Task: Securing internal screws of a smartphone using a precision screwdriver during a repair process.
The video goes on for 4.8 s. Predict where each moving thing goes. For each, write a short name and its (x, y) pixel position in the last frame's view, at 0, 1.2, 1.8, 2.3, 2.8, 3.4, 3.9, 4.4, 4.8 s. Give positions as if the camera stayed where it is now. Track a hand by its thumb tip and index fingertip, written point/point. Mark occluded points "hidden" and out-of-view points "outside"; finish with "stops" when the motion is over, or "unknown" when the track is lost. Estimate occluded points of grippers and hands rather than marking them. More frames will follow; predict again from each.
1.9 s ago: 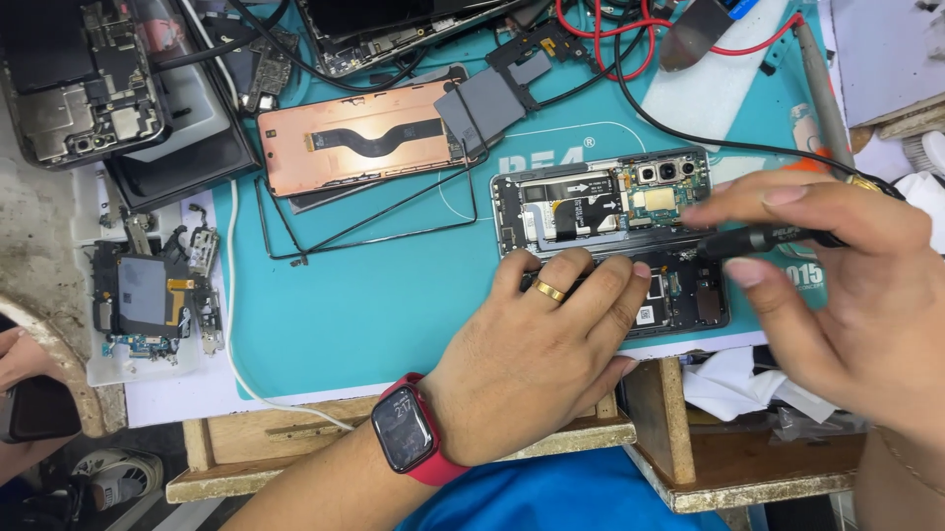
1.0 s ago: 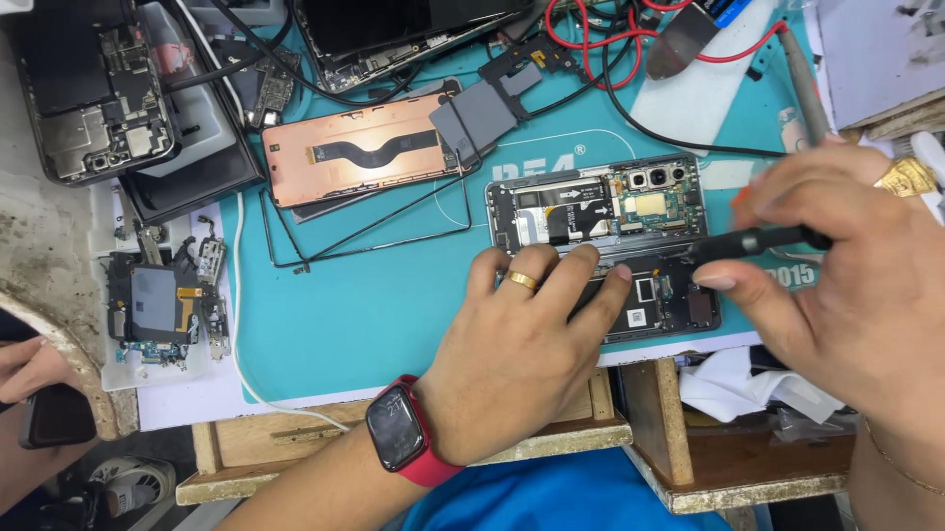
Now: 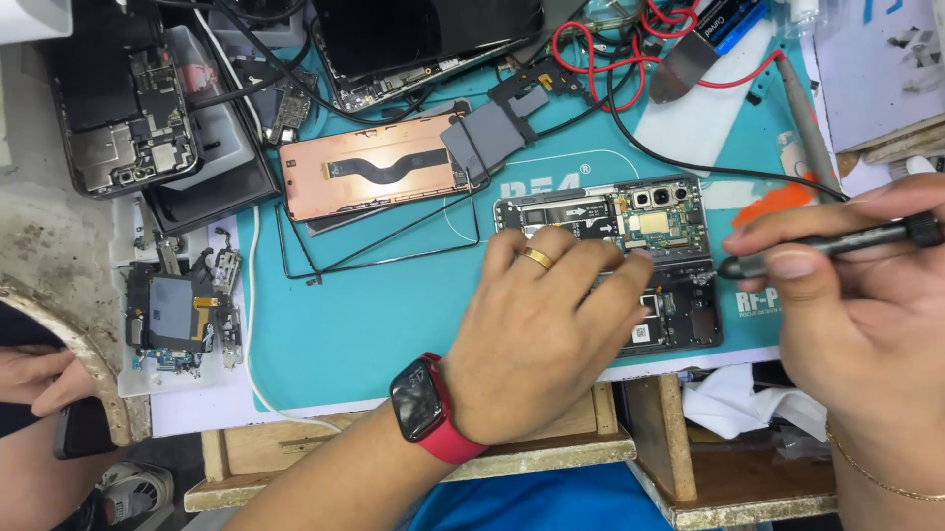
dark gray precision screwdriver: (820, 249) (790, 280) (802, 283) (803, 282) (805, 282) (809, 272) (742, 284) (695, 276) (707, 271)
left hand: (640, 301)/(641, 266) (631, 301)/(641, 301) (643, 310)/(633, 308) (633, 304)/(636, 304) (626, 300)/(634, 300) (624, 288)/(610, 290) (585, 263)/(587, 268) (577, 247)/(572, 260) (577, 257)/(571, 264)
right hand: (776, 246)/(827, 210) (787, 281)/(848, 249) (803, 291)/(854, 250) (814, 287)/(862, 253) (814, 291)/(862, 249) (798, 278)/(849, 238) (705, 301)/(777, 258) (665, 300)/(692, 259) (671, 303)/(696, 259)

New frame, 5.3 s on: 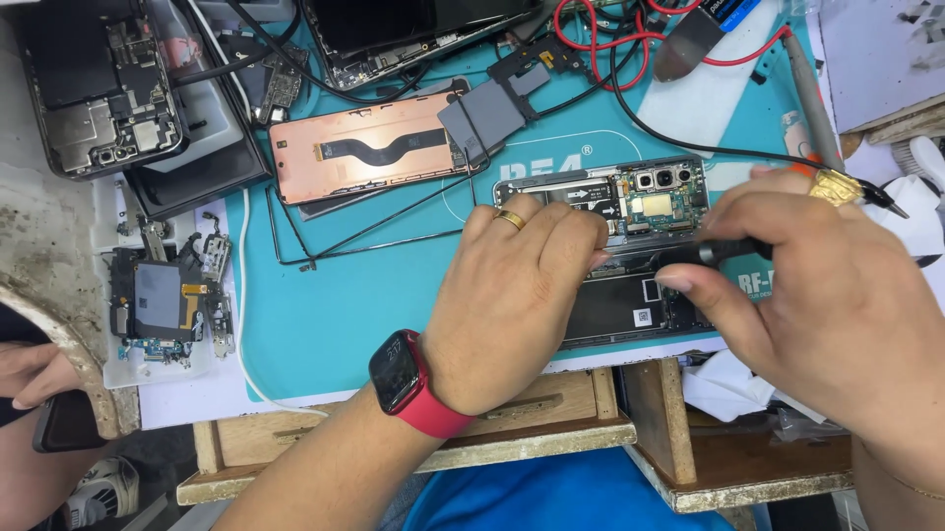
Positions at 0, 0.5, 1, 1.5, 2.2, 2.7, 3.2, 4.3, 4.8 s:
dark gray precision screwdriver: (712, 252) (787, 252) (784, 254) (780, 262) (786, 259) (806, 296) (753, 303) (768, 305) (814, 297)
left hand: (591, 245)/(586, 253) (623, 272)/(606, 276) (623, 272)/(616, 272) (627, 272)/(612, 269) (623, 270)/(610, 270) (597, 263)/(611, 269) (600, 264)/(608, 270) (590, 272)/(613, 288) (626, 287)/(619, 302)
right hand: (667, 277)/(690, 240) (761, 272)/(831, 238) (768, 271)/(847, 241) (760, 278)/(841, 252) (764, 272)/(840, 246) (782, 308)/(850, 245) (737, 323)/(757, 266) (715, 325)/(773, 300) (795, 310)/(837, 285)

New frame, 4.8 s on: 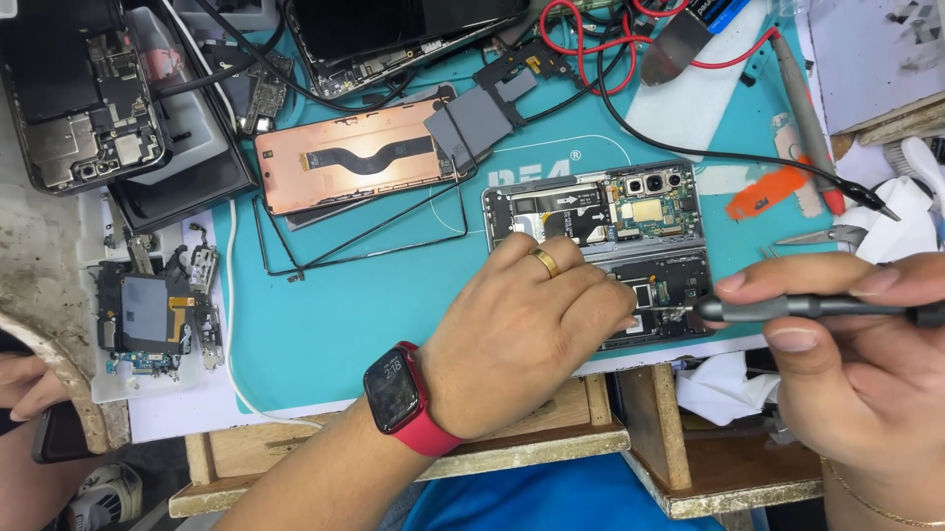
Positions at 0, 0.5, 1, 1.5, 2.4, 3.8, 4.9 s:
dark gray precision screwdriver: (805, 307) (791, 315) (787, 319) (814, 309) (781, 308) (822, 313) (769, 334)
left hand: (615, 298)/(608, 313) (610, 296)/(617, 307) (599, 288)/(612, 309) (610, 291)/(608, 299) (636, 317)/(605, 308) (587, 287)/(596, 320) (627, 305)/(599, 317)
right hand: (786, 320)/(827, 295) (777, 324)/(842, 307) (778, 329)/(840, 311) (798, 319)/(856, 282) (752, 323)/(803, 291) (786, 328)/(796, 292) (753, 349)/(830, 340)

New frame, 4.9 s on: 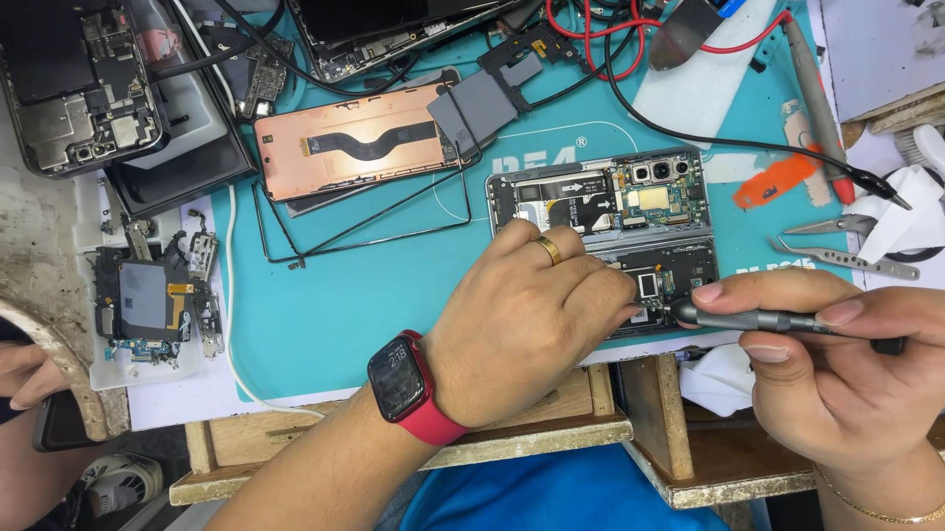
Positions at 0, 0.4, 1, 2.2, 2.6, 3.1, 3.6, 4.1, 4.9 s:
dark gray precision screwdriver: (778, 322) (879, 315) (832, 320) (825, 320) (828, 318) (800, 331) (842, 311) (842, 327) (836, 325)
left hand: (633, 292)/(604, 304) (664, 382)/(686, 308) (631, 344)/(690, 309) (627, 348)/(686, 316) (623, 348)/(685, 315) (656, 320)/(672, 322) (656, 316)/(663, 312) (646, 310)/(662, 310) (657, 319)/(662, 307)
right hand: (761, 337)/(841, 327) (864, 318)/(900, 275) (812, 334)/(855, 290) (791, 344)/(858, 316) (774, 332)/(862, 300) (736, 350)/(845, 312) (815, 327)/(880, 279) (812, 341)/(904, 304) (803, 336)/(905, 299)

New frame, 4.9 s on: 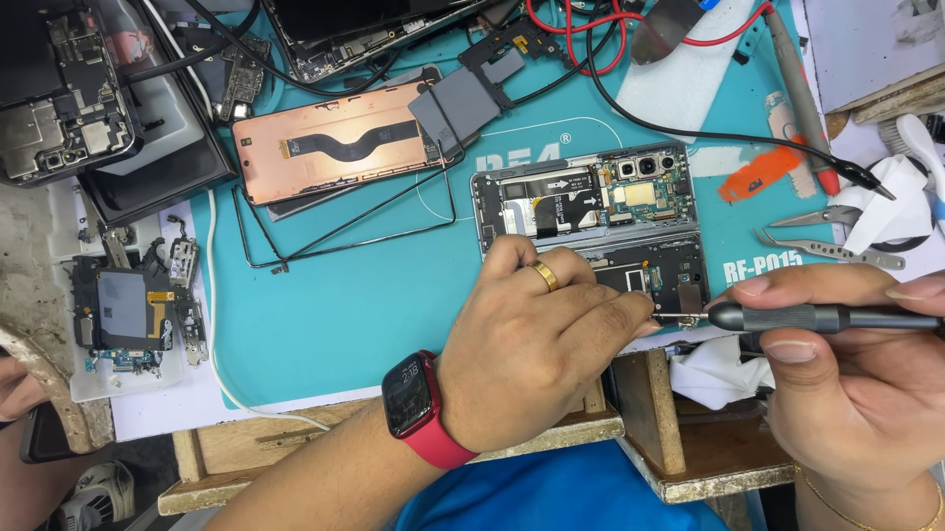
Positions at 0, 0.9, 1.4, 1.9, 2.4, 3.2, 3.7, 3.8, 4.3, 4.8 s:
dark gray precision screwdriver: (820, 317) (837, 317) (815, 333) (787, 340) (791, 327) (794, 332) (786, 328) (804, 322) (807, 305) (808, 304)
left hand: (641, 316)/(646, 303) (621, 296)/(637, 294) (623, 325)/(624, 334) (619, 328)/(623, 334) (625, 333)/(622, 337) (618, 335)/(625, 336) (618, 330)/(621, 331) (620, 319)/(634, 318) (640, 304)/(629, 302) (643, 304)/(625, 307)
right hand: (788, 329)/(887, 290) (805, 323)/(820, 288) (764, 338)/(868, 288) (764, 354)/(799, 306) (755, 355)/(799, 316) (744, 348)/(800, 329) (755, 345)/(803, 316) (771, 336)/(823, 295) (777, 320)/(847, 266) (777, 321)/(857, 276)

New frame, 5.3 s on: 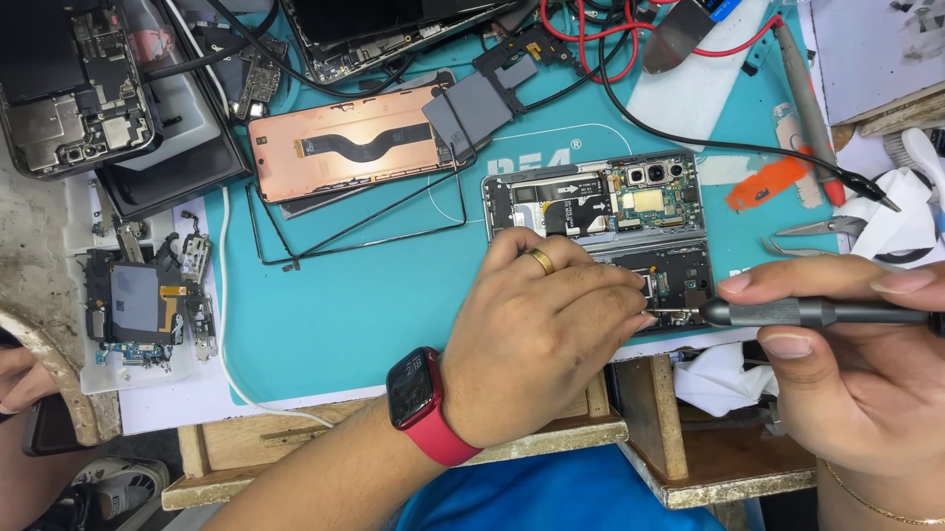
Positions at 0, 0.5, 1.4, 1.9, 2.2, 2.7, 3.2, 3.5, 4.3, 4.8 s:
dark gray precision screwdriver: (812, 313) (806, 314) (824, 260) (813, 260) (816, 259) (813, 261) (811, 261) (829, 305) (775, 312) (824, 260)
left hand: (652, 310)/(641, 303) (650, 307)/(635, 306) (635, 287)/(626, 287) (622, 274)/(609, 273) (624, 275)/(614, 275) (624, 281)/(616, 282) (627, 284)/(621, 286) (627, 282)/(620, 299) (629, 289)/(621, 299) (621, 297)/(630, 266)
right hand: (782, 331)/(864, 289) (778, 332)/(859, 293) (800, 271)/(881, 208) (775, 277)/(841, 225) (786, 268)/(852, 234) (777, 268)/(842, 240) (755, 273)/(849, 234) (811, 315)/(842, 287) (757, 326)/(839, 307) (803, 263)/(881, 221)

